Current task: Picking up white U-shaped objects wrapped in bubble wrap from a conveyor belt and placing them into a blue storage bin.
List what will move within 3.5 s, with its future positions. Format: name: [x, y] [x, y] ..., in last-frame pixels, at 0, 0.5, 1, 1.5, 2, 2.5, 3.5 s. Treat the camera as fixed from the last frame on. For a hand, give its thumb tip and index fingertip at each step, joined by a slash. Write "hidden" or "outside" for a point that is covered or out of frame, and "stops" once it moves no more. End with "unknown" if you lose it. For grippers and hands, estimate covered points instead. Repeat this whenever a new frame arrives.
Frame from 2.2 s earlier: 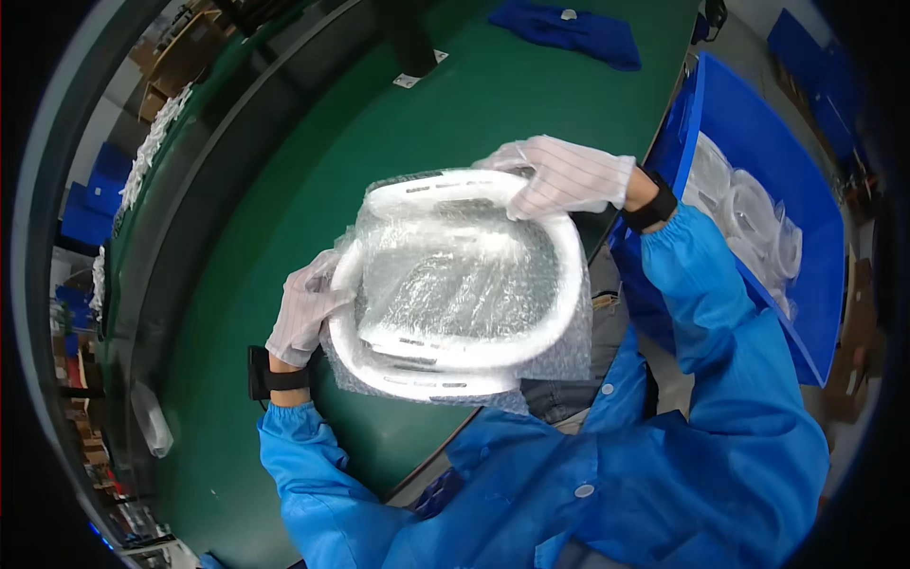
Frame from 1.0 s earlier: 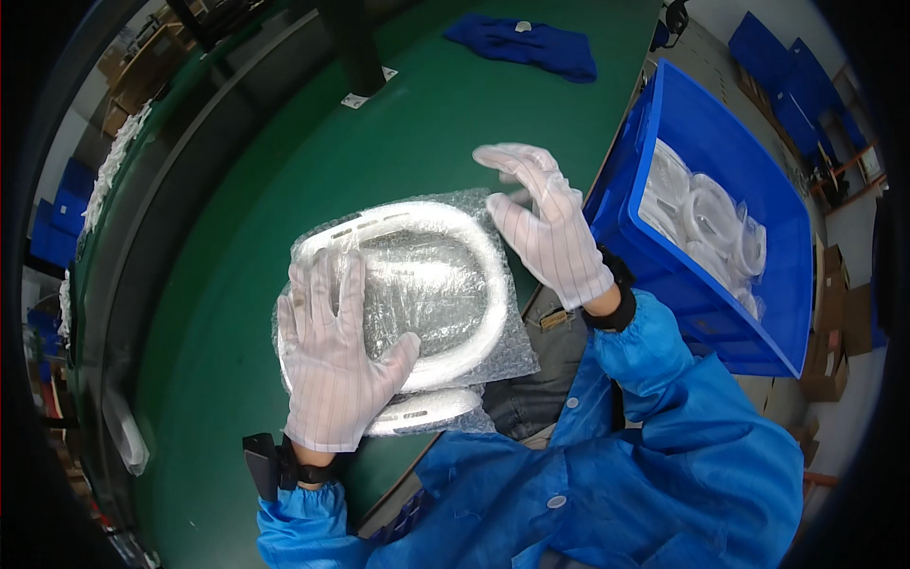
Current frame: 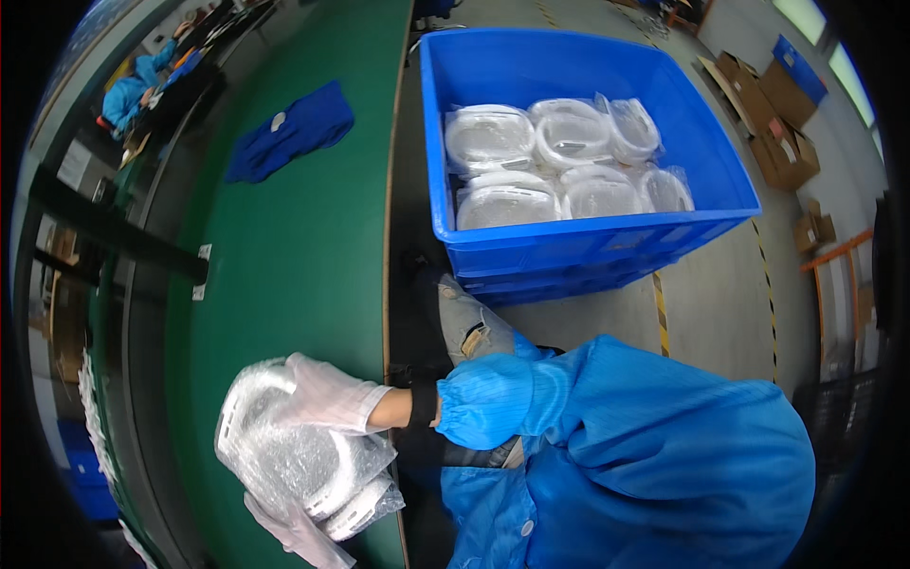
stack of bubble-wrapped white U-shaped pieces: [301, 448] [303, 497] [395, 153] [444, 231] [435, 240] [477, 223] hidden
left hand: [284, 502]/[255, 497] [300, 540]/[270, 534] [343, 217]/[276, 195] [413, 274]/[410, 270] [384, 276]/[369, 220] [253, 473]/[213, 433] [428, 224]/[422, 203]
right hand: [282, 424]/[296, 388] [286, 485]/[282, 456] [462, 94]/[428, 80] [476, 197]/[470, 196] [460, 216]/[457, 213] [514, 197]/[519, 204] [654, 250]/[661, 226]

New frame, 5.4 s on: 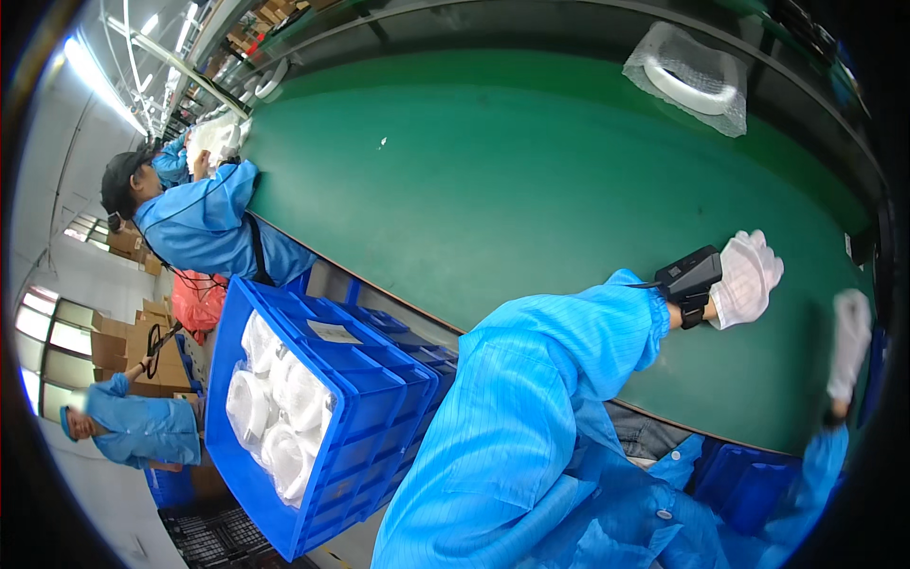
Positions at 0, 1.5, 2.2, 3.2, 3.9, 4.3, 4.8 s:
bubble-wrapped white U-shaped piece: [688, 78] [688, 78] [688, 78] [740, 91] [700, 142] [714, 155] [721, 164]
left hand: [756, 284]/[756, 277] [725, 297]/[726, 272] [714, 268]/[712, 266] [695, 192]/[696, 198] [719, 207]/[711, 182] [717, 212]/[719, 193] [716, 217]/[699, 194]
right hand: [815, 289]/[818, 289] [688, 194]/[698, 201] [702, 168]/[710, 165] [761, 148]/[769, 144] [731, 249]/[741, 234] unknown

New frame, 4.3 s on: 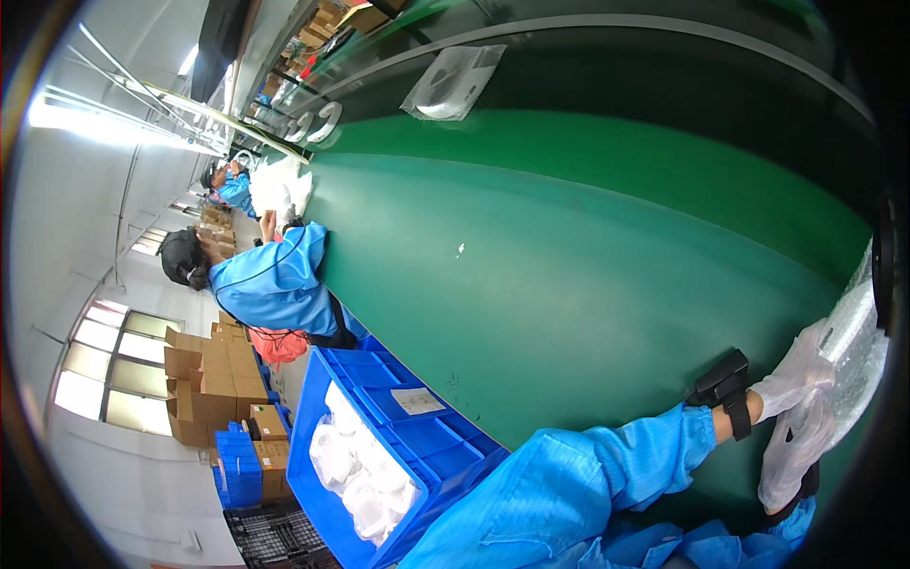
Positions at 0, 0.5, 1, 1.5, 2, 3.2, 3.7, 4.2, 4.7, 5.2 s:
bubble-wrapped white U-shaped piece: [850, 349] [853, 341] [854, 337] [855, 336] [854, 336] [851, 328] [828, 332] [799, 277] [800, 253] [799, 244]
left hand: [829, 379]/[839, 333] [827, 368]/[821, 319] [829, 365]/[824, 337] [830, 364]/[825, 335] [825, 365]/[820, 329] [826, 360]/[822, 339] [813, 349]/[812, 341] [781, 325]/[787, 322] [783, 315]/[788, 317] [802, 337]/[819, 314]

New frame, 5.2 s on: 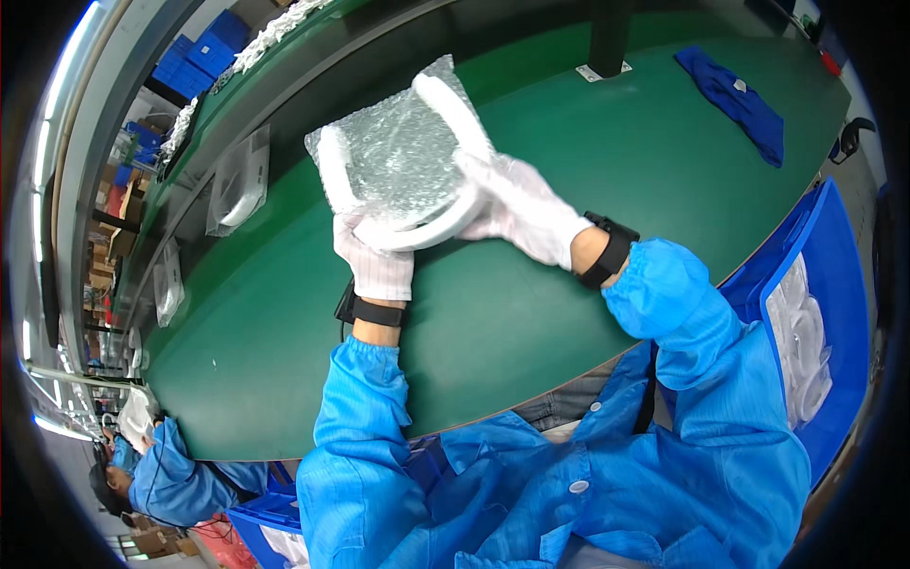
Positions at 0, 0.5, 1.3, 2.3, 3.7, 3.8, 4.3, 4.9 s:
bubble-wrapped white U-shaped piece: [404, 159] [404, 155] [426, 139] [412, 94] [478, 260] [482, 262] [479, 269] [453, 276]
bubble-wrapped white U-shaped piece: [239, 182] [239, 182] [239, 182] hidden [438, 297] [445, 297] [434, 296] [397, 288]
left hand: [355, 213]/[370, 185] [362, 233]/[361, 214] [366, 211]/[376, 193] [566, 267]/[540, 226] [373, 256]/[363, 231] [380, 263]/[352, 237] [386, 340]/[302, 333] [369, 308]/[352, 302]
right hand: [468, 165]/[463, 170] [490, 167]/[460, 163] [495, 178]/[495, 188] [429, 172]/[440, 165] [530, 225]/[531, 222] [534, 226]/[537, 215] [478, 249]/[527, 219] [481, 265]/[477, 253]

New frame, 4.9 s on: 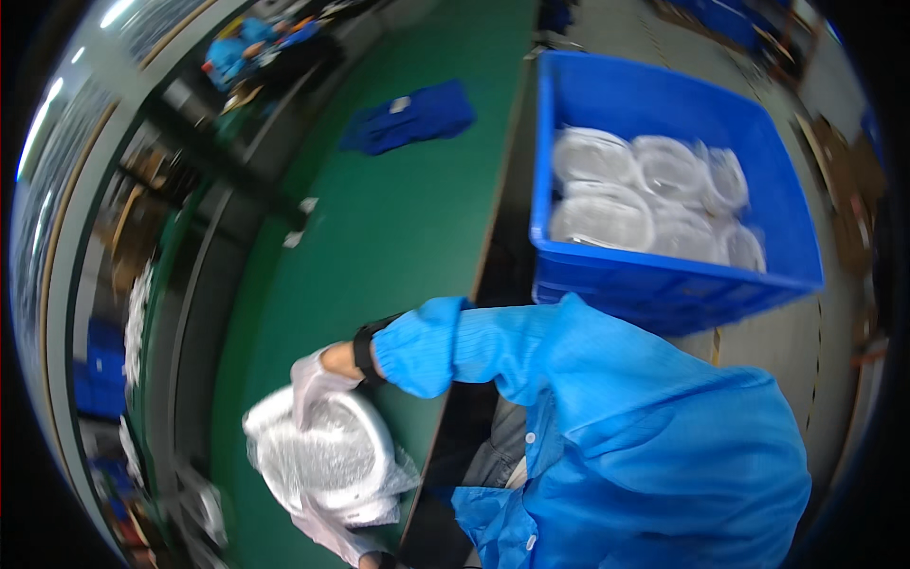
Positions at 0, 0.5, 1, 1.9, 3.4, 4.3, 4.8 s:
bubble-wrapped white U-shaped piece: [324, 445] [532, 163] [651, 139] [603, 143] hidden hidden [600, 149]
bubble-wrapped white U-shaped piece: [324, 472] [445, 220] [627, 162] [587, 172] hidden hidden hidden
bubble-wrapped white U-shaped piece: [202, 505] hidden hidden hidden [217, 395] [203, 428] [218, 402]
left hand: [305, 499]/[303, 502] [374, 264]/[362, 253] [619, 159]/[586, 168] [590, 281]/[603, 267] [229, 423]/[229, 430] [214, 444]/[216, 442] [184, 447]/[178, 445]
right hand: [303, 436]/[308, 427] [492, 119]/[469, 123] [666, 133]/[656, 133] [575, 137]/[582, 119] [267, 385]/[270, 357] [242, 386]/[247, 389] [250, 426]/[259, 427]

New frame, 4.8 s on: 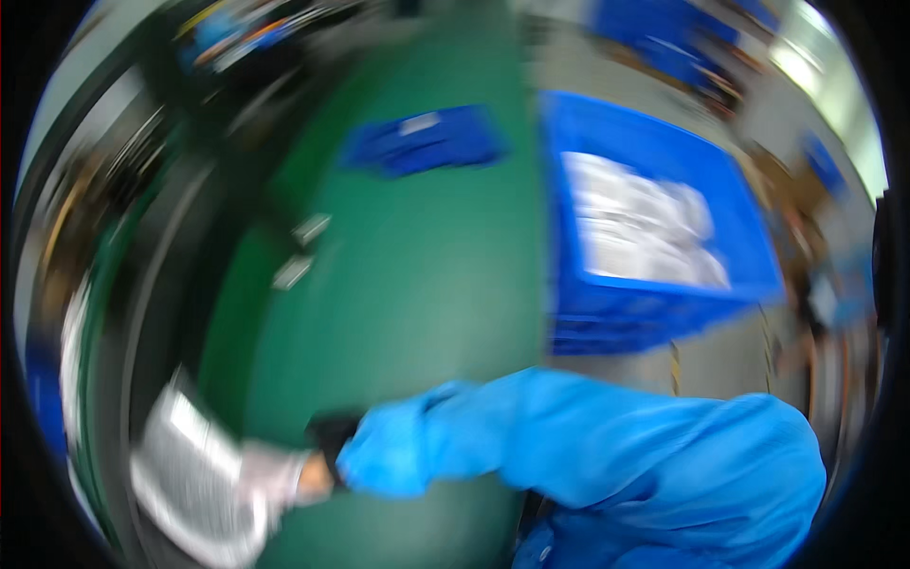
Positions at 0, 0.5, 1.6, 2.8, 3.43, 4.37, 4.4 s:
bubble-wrapped white U-shaped piece: [199, 477] hidden [450, 394] [471, 400] [472, 405] [680, 258] [677, 260]
bubble-wrapped white U-shaped piece: hidden hidden [419, 440] [445, 442] [438, 455] [680, 283] [676, 285]
left hand: [156, 521]/[147, 517] [215, 369]/[201, 352] [355, 421]/[337, 387] [425, 439]/[346, 408] [405, 456]/[370, 441] [649, 276]/[647, 272] [651, 282]/[648, 277]
right hand: [248, 503]/[257, 501] [221, 481]/[251, 490] [467, 356]/[462, 348] [508, 415]/[536, 342] [530, 444]/[558, 354] [710, 270]/[703, 260] [707, 272]/[699, 269]

